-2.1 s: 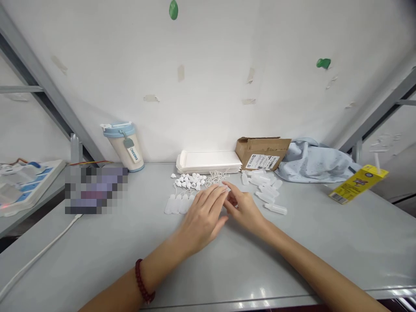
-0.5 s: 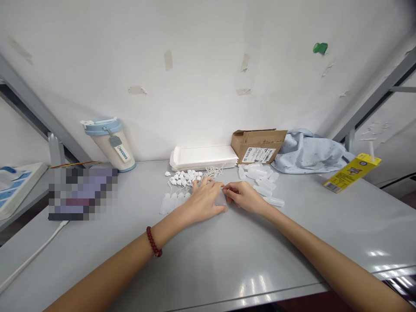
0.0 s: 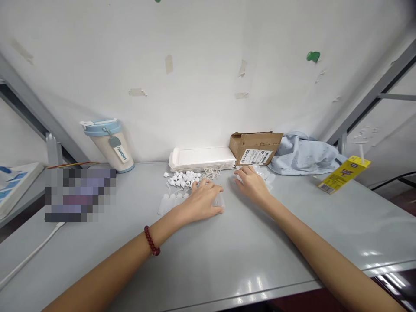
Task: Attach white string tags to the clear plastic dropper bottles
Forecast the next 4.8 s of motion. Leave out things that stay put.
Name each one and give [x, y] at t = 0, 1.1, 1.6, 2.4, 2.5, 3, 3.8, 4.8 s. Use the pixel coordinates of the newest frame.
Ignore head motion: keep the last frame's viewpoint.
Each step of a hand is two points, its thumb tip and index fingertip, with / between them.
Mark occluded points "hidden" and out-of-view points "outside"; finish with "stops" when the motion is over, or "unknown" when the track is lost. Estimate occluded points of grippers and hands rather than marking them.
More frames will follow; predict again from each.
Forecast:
clear plastic dropper bottle: hidden [232, 176] [230, 176] [231, 177] [230, 177] [232, 173] [227, 179] [223, 181]
white string tag: hidden hidden hidden hidden hidden hidden [203, 170] [217, 172]
left hand: [223, 209]/[224, 194] [204, 181]/[211, 182] [205, 182]/[211, 181] [204, 180]/[209, 175] [203, 181]/[208, 179] [202, 179]/[208, 174] [199, 171]/[205, 171] [212, 174]/[219, 173]
right hand: [237, 179]/[234, 175] [234, 183]/[232, 184] [233, 183]/[230, 183] [234, 184]/[229, 183] [233, 184]/[229, 183] [238, 179]/[233, 179] [225, 181]/[227, 178] [224, 183]/[222, 171]

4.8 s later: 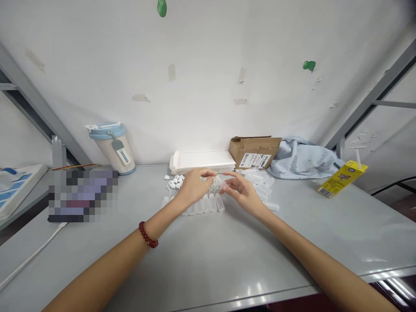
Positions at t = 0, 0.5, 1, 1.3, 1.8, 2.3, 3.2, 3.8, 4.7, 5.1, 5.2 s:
clear plastic dropper bottle: [222, 184] [224, 183] [226, 183] [227, 181] [229, 183] [226, 192] [226, 199] stops
white string tag: [216, 175] [221, 176] [222, 175] [223, 172] [225, 173] hidden hidden hidden hidden hidden hidden
left hand: [212, 177]/[218, 176] [218, 183]/[227, 176] [222, 184]/[229, 182] [221, 185]/[228, 183] [223, 190]/[231, 180] [229, 200]/[229, 188] [228, 208]/[225, 197] [229, 208]/[222, 195] [202, 191]/[215, 192] [203, 184]/[215, 177] [202, 180]/[213, 172]
right hand: [223, 186]/[221, 174] [223, 185]/[220, 174] [225, 184]/[225, 176] [227, 181]/[226, 176] [229, 180]/[223, 176] [225, 186]/[231, 198] [228, 192]/[223, 198] [228, 192]/[226, 197] [259, 193]/[254, 189] [260, 195]/[256, 191] [260, 195]/[256, 193]

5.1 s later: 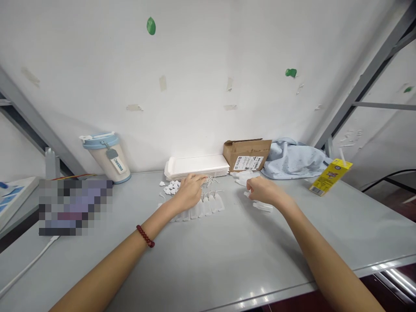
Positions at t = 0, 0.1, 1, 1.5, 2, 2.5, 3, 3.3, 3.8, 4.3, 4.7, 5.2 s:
clear plastic dropper bottle: [248, 193] [248, 194] [216, 187] [220, 183] [219, 183] [219, 185] [222, 188] [224, 188] [225, 197] [225, 200] stops
left hand: [198, 189]/[210, 182] [196, 185]/[208, 176] [211, 182]/[217, 182] [215, 185]/[221, 178] [219, 181]/[218, 186] [215, 184]/[219, 183] [226, 197]/[229, 185] [227, 194]/[230, 185] [229, 203]/[228, 190] [228, 207]/[227, 191] [230, 209]/[226, 187] [193, 179]/[196, 178]
right hand: [254, 196]/[250, 193] [254, 197]/[250, 195] [219, 190]/[216, 187] [222, 183]/[217, 177] [221, 188]/[218, 181] [217, 189]/[214, 180] [220, 184]/[220, 185] [222, 183]/[221, 187] [227, 194]/[231, 202] [228, 198]/[229, 204] [229, 195]/[231, 202] [256, 186]/[253, 188]

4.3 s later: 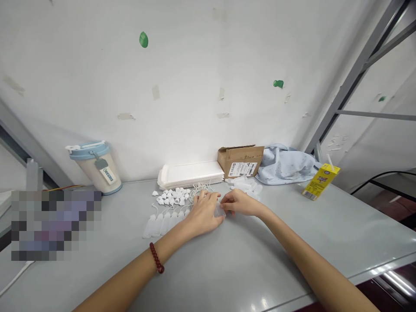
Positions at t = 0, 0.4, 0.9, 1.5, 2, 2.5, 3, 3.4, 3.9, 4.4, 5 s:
clear plastic dropper bottle: hidden hidden [256, 208] [255, 210] [237, 191] [228, 191] [225, 192] [219, 194] stops
white string tag: hidden hidden hidden hidden hidden hidden [201, 184] [209, 187] [211, 188] [211, 187] [213, 183]
left hand: [223, 216]/[222, 199] [225, 218]/[221, 195] [187, 187]/[191, 186] [194, 196]/[197, 195] [196, 194]/[198, 198] [195, 197]/[196, 206] [198, 187]/[202, 187] [208, 182]/[209, 183] [214, 188]/[213, 189] [215, 184]/[215, 190] [218, 187]/[219, 185]
right hand: [223, 207]/[224, 213] [224, 204]/[226, 210] [250, 193]/[248, 195] [260, 215]/[257, 209] [236, 196]/[237, 195] [224, 194]/[225, 191] [223, 195]/[223, 193] [218, 198]/[218, 196] [217, 199]/[216, 197] [217, 198]/[217, 197] [218, 195]/[217, 195]

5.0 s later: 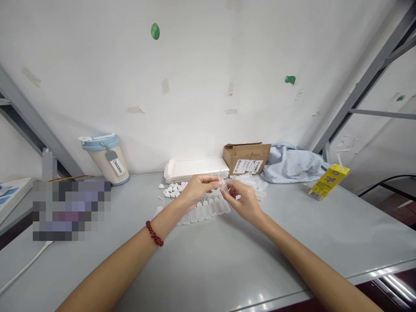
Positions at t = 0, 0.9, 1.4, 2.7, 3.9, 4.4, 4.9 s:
clear plastic dropper bottle: [224, 187] [224, 185] [227, 188] [231, 202] stops
left hand: [224, 182]/[225, 181] [226, 192]/[227, 178] [232, 198]/[232, 184] [232, 209]/[231, 201] [197, 184]/[205, 184] [200, 189]/[209, 193] [200, 186]/[206, 190]
right hand: [224, 190]/[222, 190] [226, 184]/[228, 182] [230, 184]/[231, 188] [229, 198]/[231, 203] [246, 177]/[239, 173] [245, 182]/[237, 176] [244, 182]/[240, 175]

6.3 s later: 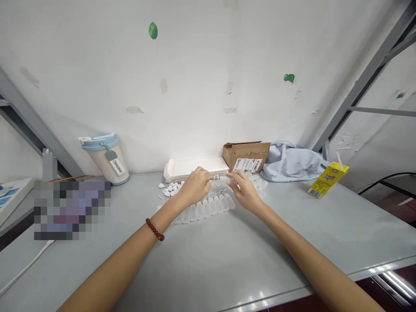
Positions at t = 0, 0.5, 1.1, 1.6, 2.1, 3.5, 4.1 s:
clear plastic dropper bottle: [229, 180] [224, 183] [222, 185] [220, 192] [214, 193] [188, 234] [161, 257]
white string tag: [214, 177] [219, 178] [218, 179] [216, 185] [213, 183] [188, 218] [167, 237]
left hand: [208, 180]/[216, 182] [215, 182]/[221, 183] [222, 183]/[221, 181] [219, 191]/[216, 190] [219, 188]/[213, 176] [186, 248]/[193, 223] [152, 270]/[162, 250]
right hand: [230, 181]/[224, 176] [227, 182]/[223, 179] [224, 182]/[220, 183] [221, 188]/[215, 184] [215, 189]/[211, 178] [192, 229]/[185, 226] [187, 254]/[181, 253]

